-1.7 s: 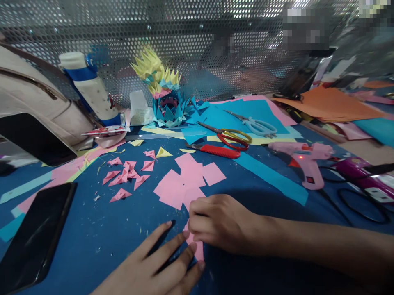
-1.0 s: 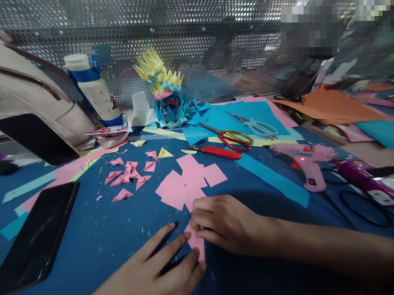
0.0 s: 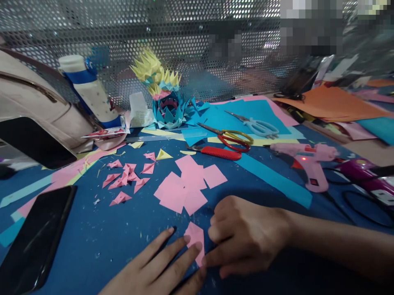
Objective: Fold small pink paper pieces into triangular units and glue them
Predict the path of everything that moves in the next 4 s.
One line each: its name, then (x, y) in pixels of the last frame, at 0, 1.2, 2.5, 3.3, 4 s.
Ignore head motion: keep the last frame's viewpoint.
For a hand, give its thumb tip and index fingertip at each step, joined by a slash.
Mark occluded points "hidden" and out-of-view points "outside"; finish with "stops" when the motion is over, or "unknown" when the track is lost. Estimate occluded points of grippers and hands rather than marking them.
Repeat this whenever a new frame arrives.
small pink folded paper: (196, 240) (197, 243) (198, 247) (200, 247) (204, 255)
left hand: (190, 287)/(206, 269) (188, 284)/(197, 263) (185, 289)/(198, 271) (193, 285)/(199, 270) (194, 266)/(208, 250)
right hand: (221, 279)/(206, 264) (222, 293)/(205, 281) (203, 230)/(196, 232) (201, 234)/(207, 241) (199, 232)/(211, 239)

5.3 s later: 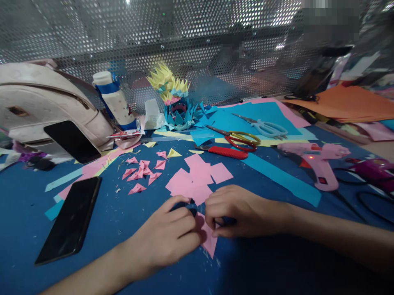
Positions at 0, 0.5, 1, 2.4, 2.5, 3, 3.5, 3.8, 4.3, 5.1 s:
small pink folded paper: (208, 235) (204, 232) stops
left hand: (199, 233)/(201, 239) (200, 264)/(207, 251) (203, 261)/(217, 253) (202, 261)/(214, 250) (202, 261)/(214, 251) (205, 273)/(215, 252) (208, 277)/(215, 253) (209, 283)/(213, 243) (212, 283)/(213, 248) (203, 283)/(219, 268)
right hand: (210, 233)/(214, 230) (217, 237)/(214, 236) (210, 230)/(212, 228) (209, 229)/(209, 226) (208, 227)/(208, 225) (208, 229)/(213, 228) stops

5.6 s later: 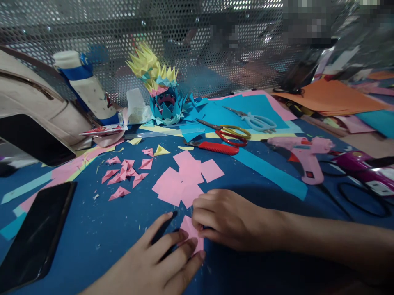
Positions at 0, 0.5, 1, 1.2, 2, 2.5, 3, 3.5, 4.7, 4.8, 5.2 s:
small pink folded paper: (193, 233) (192, 231) (192, 231) (193, 233) (193, 234) (192, 233) (191, 231) (192, 233) (188, 236) (188, 237) (191, 242)
left hand: (194, 282)/(205, 254) (194, 275)/(205, 255) (194, 277)/(203, 253) (195, 280)/(202, 253) (191, 273)/(201, 254) (196, 279)/(203, 249) (202, 287)/(203, 251) (193, 274)/(204, 256) (199, 286)/(201, 258) (197, 284)/(202, 260) (188, 274)/(198, 260)
right hand: (196, 234)/(202, 229) (197, 220)/(194, 219) (217, 251)/(205, 239) (215, 249)/(205, 239) (198, 228)/(200, 227) (198, 227)/(200, 226) (204, 231)/(200, 228) (212, 235)/(206, 228) (196, 240)/(195, 242) (196, 241)/(196, 244) (195, 249)/(196, 243)

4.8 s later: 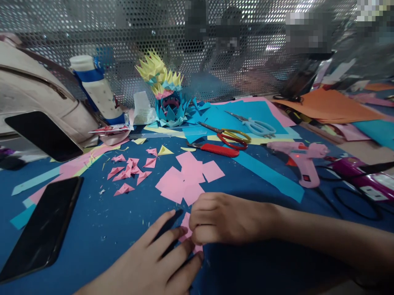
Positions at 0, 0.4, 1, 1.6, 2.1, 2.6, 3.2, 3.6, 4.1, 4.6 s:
left hand: (198, 275)/(202, 253) (190, 264)/(198, 254) (195, 267)/(204, 250) (195, 265)/(204, 250) (196, 268)/(203, 249) (196, 262)/(202, 244) (195, 257)/(201, 250) (196, 261)/(209, 257) (196, 258)/(207, 254) (198, 254)/(199, 249)
right hand: (197, 235)/(197, 240) (196, 243)/(197, 238) (194, 243)/(194, 235) (194, 238)/(194, 230) (209, 249)/(199, 237) (215, 241)/(197, 229) (226, 277)/(203, 258) (218, 259)/(202, 243) (210, 237)/(197, 228) (202, 230)/(200, 228)

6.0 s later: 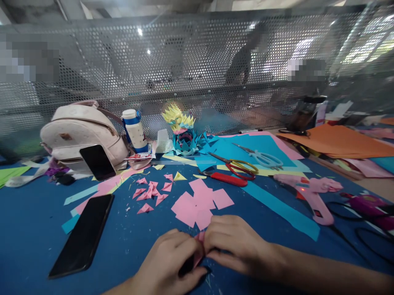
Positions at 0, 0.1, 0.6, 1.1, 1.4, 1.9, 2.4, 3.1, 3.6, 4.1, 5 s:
small pink folded paper: (199, 245) (200, 243) (201, 238) (203, 238) (205, 246) (205, 245) (210, 265) (211, 262) stops
left hand: (211, 267)/(198, 263) (210, 264)/(197, 262) (202, 250)/(200, 257) (198, 245)/(198, 248) (201, 246)/(200, 231) (193, 237)/(195, 232) (197, 245)/(199, 238) (199, 288)/(204, 262) (199, 283)/(207, 263) (196, 276)/(206, 264) (200, 287)/(205, 264)
right hand: (208, 253)/(206, 255) (207, 252)/(206, 255) (207, 252)/(205, 256) (206, 248)/(197, 215) (203, 251)/(206, 250) (202, 250)/(211, 249) (204, 253)/(209, 254) (211, 244)/(216, 251) (216, 242)/(216, 246) (211, 241)/(217, 248) (217, 255)/(216, 253)

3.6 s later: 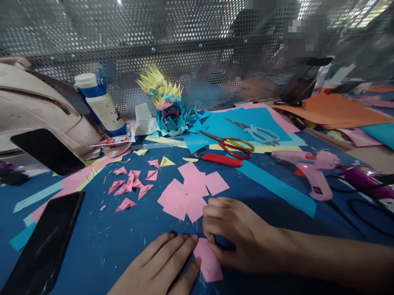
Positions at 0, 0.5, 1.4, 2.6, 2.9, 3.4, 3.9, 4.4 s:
left hand: (192, 292)/(201, 260) (189, 282)/(200, 260) outside/(199, 260) (190, 291)/(199, 263) (189, 285)/(200, 263) (192, 285)/(201, 262) (194, 286)/(201, 261) (191, 293)/(198, 269)
right hand: (211, 235)/(212, 241) (206, 239)/(213, 243) (214, 256)/(212, 250) (215, 253)/(217, 253) (217, 266)/(227, 258) (236, 282)/(246, 274) (231, 277)/(228, 268) (222, 274)/(213, 261)

